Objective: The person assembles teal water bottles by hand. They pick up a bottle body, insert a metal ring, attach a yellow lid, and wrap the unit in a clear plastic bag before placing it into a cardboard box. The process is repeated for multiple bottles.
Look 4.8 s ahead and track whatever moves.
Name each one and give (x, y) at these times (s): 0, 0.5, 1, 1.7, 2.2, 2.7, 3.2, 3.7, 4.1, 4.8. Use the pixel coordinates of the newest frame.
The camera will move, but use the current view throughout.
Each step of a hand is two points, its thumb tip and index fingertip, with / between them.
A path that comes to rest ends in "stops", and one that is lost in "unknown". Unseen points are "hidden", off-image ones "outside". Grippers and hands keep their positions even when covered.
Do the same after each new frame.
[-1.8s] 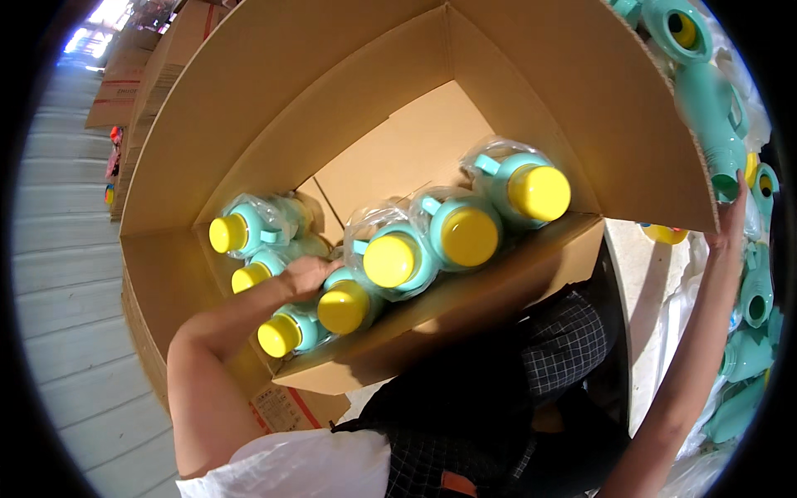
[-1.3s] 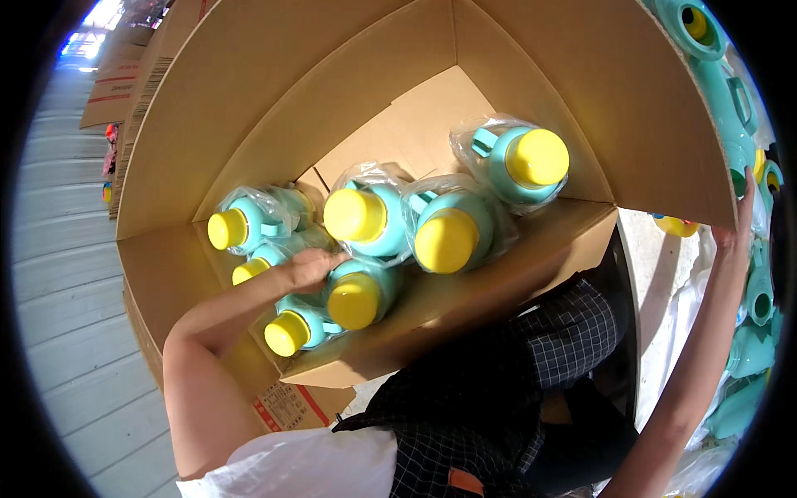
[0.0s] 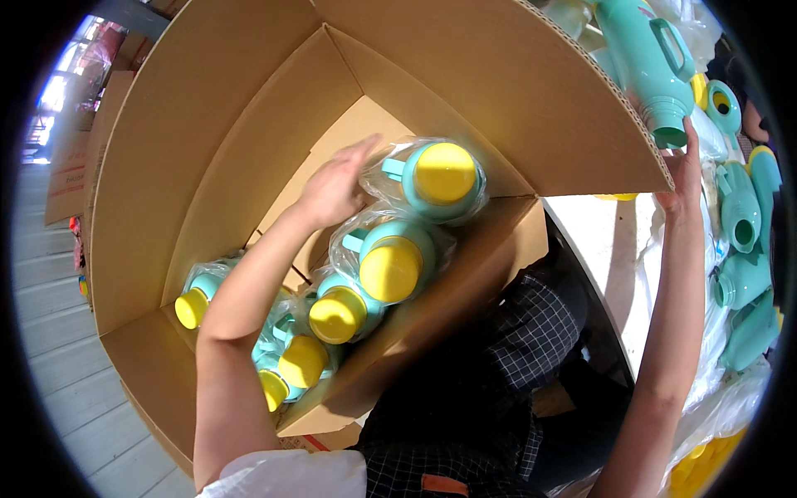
teal bottle body: (648, 65) (719, 127) outside (563, 445) (565, 440) (559, 459) (558, 463) (553, 450) (538, 443) (521, 456)
copper metal ring: hidden hidden hidden outside (652, 476) (588, 432) (590, 447) (587, 438) (565, 441) (535, 474)
left hand: (361, 201)/(377, 144) (390, 208)/(390, 151) (620, 488)/(665, 412) (649, 420)/(648, 369) (624, 397)/(628, 366) (582, 429)/(610, 398) (573, 440)/(601, 414) (571, 425)/(596, 404) (580, 413)/(592, 403) (514, 427)/(525, 404)
right hand: (683, 117)/(653, 124) (727, 220)/(701, 198) (637, 477)/(673, 452) outside (641, 495)/(653, 483) (592, 438)/(604, 437) (591, 461)/(606, 458) (590, 454)/(600, 453) (597, 422)/(599, 419) outside/(600, 488)

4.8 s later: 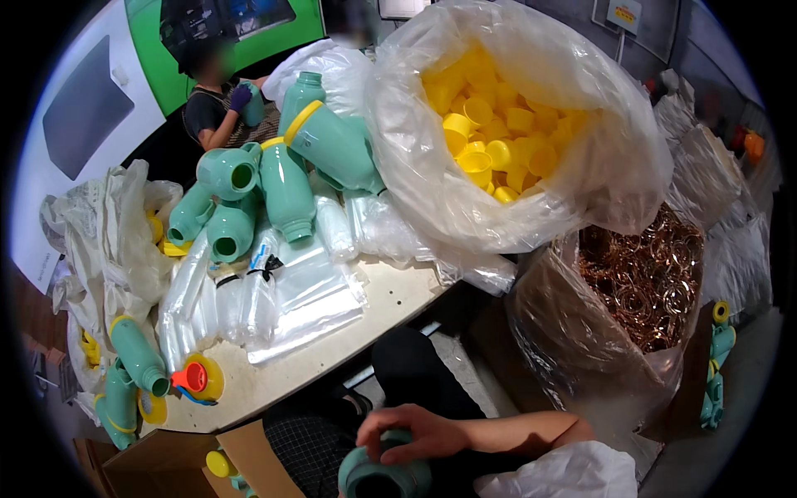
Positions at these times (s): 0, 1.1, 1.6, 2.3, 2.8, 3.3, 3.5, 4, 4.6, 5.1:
teal bottle body: (386, 473) (299, 398) (350, 444) (388, 429) (379, 426) (379, 426) (370, 418) outside outside outside
teal bottle body: (232, 228) (232, 228) (232, 228) (232, 228) (232, 228) (232, 228) (232, 228) (232, 228) (232, 228) (285, 310)
copper metal ring: (377, 477) (359, 427) hidden hidden hidden hidden hidden hidden hidden hidden
yellow lid: hidden (374, 449) (372, 497) hidden hidden (352, 486) outside outside outside outside
clear plastic bag: hidden hidden hidden (323, 308) (331, 326) (370, 314) (399, 367) outside outside hidden
left hand: (358, 475)/(350, 460) (309, 458)/(281, 427) (319, 482)/(299, 454) (318, 322)/(315, 322) (304, 338)/(315, 343) (325, 378)/(318, 370) (344, 454)/(308, 421) outside outside (228, 462)/(197, 448)
right hand: (385, 463)/(363, 439) (407, 462)/(384, 410) (420, 443)/(402, 426) (386, 404)/(358, 372) (349, 346)/(352, 321) (429, 313)/(425, 320) (415, 407)/(409, 392) outside (241, 273)/(225, 247) (302, 304)/(301, 247)

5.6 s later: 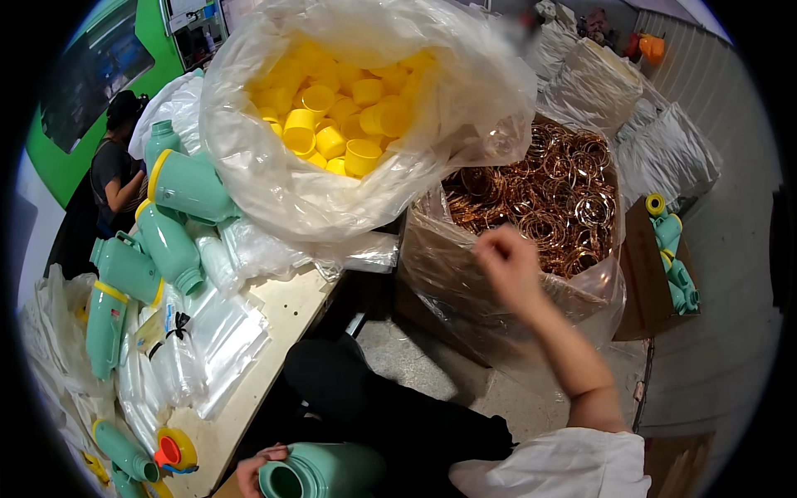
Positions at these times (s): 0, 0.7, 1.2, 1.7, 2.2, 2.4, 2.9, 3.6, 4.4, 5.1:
teal bottle body: (326, 473) (320, 461) (306, 476) (317, 473) (325, 480) (315, 464) (290, 438) (238, 428) (309, 429) (308, 433)
copper metal ring: hidden (392, 280) (288, 456) (294, 451) (317, 470) (294, 449) (333, 451) (303, 437) hidden hidden
left hand: (291, 480)/(264, 446) (261, 435)/(252, 411) (283, 461)/(258, 442) (277, 467)/(265, 445) (282, 455)/(284, 438) (262, 448)/(259, 436) (304, 464)/(300, 450) (254, 469)/(244, 458) (237, 355)/(236, 359) (244, 404)/(252, 410)
right hand: (478, 252)/(478, 253) (391, 274)/(388, 272) (302, 451)/(292, 441) (298, 429)/(291, 423) (284, 438)/(280, 434) (282, 449)/(262, 425) (295, 277)/(290, 242) (336, 448)/(296, 401) (318, 402)/(290, 380) (319, 302)/(322, 300)

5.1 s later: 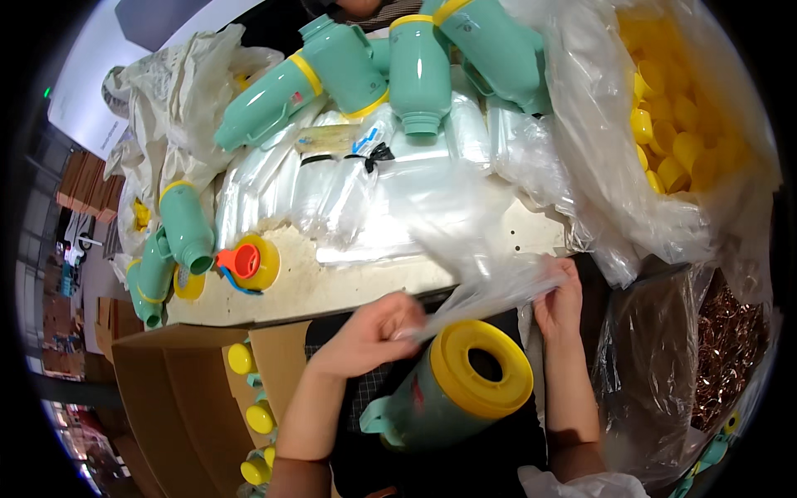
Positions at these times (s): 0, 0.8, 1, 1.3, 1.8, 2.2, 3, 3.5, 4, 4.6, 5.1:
teal bottle body: (451, 392) (219, 426) (241, 425) (264, 443) hidden hidden hidden (250, 445) stops
teal bottle body: (420, 72) (420, 72) (420, 72) (420, 72) (401, 80) (436, 369) (420, 396) (399, 409) (406, 412) (418, 421) (426, 367)
copper metal ring: hidden hidden hidden hidden hidden hidden (641, 287) (389, 355) (411, 383) (420, 417) (417, 412)
yellow lid: hidden (264, 459) (222, 431) (255, 448) hidden hidden hidden (246, 451) stops
clear plastic bag: (473, 255) (205, 427) (241, 422) (265, 436) hidden hidden hidden (245, 440) (245, 440) (245, 440) hidden
left hand: (403, 309)/(405, 319) (268, 464)/(262, 456) (260, 446)/(270, 442) (289, 459)/(291, 457) (331, 353)/(333, 335) (395, 374)/(397, 333) (401, 437)/(393, 417) (351, 340)/(369, 309) (398, 392)/(384, 349) (396, 376)/(412, 359) (364, 393)/(388, 381)
right hand: (546, 261)/(552, 262) (302, 495)/(266, 441) (306, 452)/(278, 410) (395, 191)/(422, 155) (402, 118)/(453, 83) (458, 367)/(479, 310) (640, 320)/(644, 315) (414, 372)/(401, 366) (436, 391)/(439, 388) (421, 369)/(419, 359) (453, 464)/(483, 430)

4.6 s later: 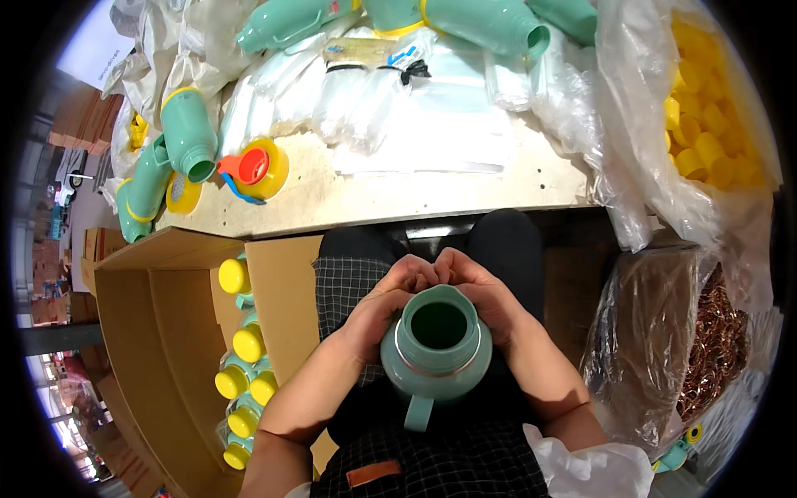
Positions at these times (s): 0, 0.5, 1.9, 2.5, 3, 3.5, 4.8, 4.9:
teal bottle body: (436, 349) (456, 284) (470, 305) (480, 288) (480, 288) (423, 294) (208, 336) (208, 336)
teal bottle body: (483, 21) (483, 21) (483, 21) (483, 21) (483, 21) (483, 21) (466, 27) (455, 64)
yellow lid: hidden hidden (413, 383) hidden hidden hidden (201, 339) (201, 339)
clear plastic bag: hidden hidden hidden (443, 135) (469, 157) (433, 264) (202, 326) (202, 326)
left hand: (414, 297)/(432, 279) (372, 317)/(398, 305) (411, 359)/(412, 311) (415, 135)/(417, 143) (422, 186)/(431, 199) (370, 322)/(351, 286) (238, 336)/(212, 325) (233, 299)/(208, 281)
right hand: (443, 290)/(442, 279) (488, 394)/(540, 346) (551, 275)/(538, 215) (510, 225)/(510, 222) (522, 195)/(526, 198) (454, 362)/(463, 340) (510, 61)/(548, 54) (538, 105)/(560, 78)

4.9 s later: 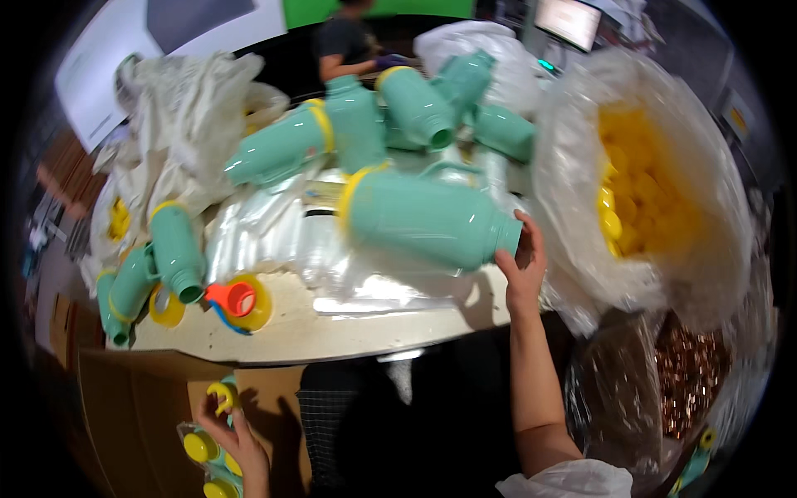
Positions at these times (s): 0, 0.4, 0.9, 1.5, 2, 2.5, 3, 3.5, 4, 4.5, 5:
teal bottle body: (426, 220) (416, 438) (397, 434) (420, 443) (420, 443) (414, 446) (414, 442) (417, 441) (420, 456) (408, 446) (371, 381)
copper metal ring: hidden hidden (659, 372) (462, 350) (432, 382) (423, 388) (417, 418) (416, 418) (423, 451) (406, 431) (400, 427)
left hand: (235, 414)/(209, 395) (390, 366)/(416, 349) (408, 383)/(401, 356) (407, 411)/(388, 352) (412, 408)/(398, 364) (404, 416)/(388, 364) (401, 422)/(392, 385) (396, 423)/(388, 390) (397, 424)/(409, 404) (372, 383)/(370, 371) (363, 416)/(371, 400)
right hand: (494, 247)/(511, 215) (498, 384)/(500, 366) (654, 376)/(658, 375) (490, 338)/(477, 326) (453, 387)/(448, 385) (428, 432)/(438, 427) (437, 421)/(450, 412) (442, 417)/(446, 402) (435, 415)/(430, 399) (432, 425)/(436, 381) (531, 353)/(549, 310)

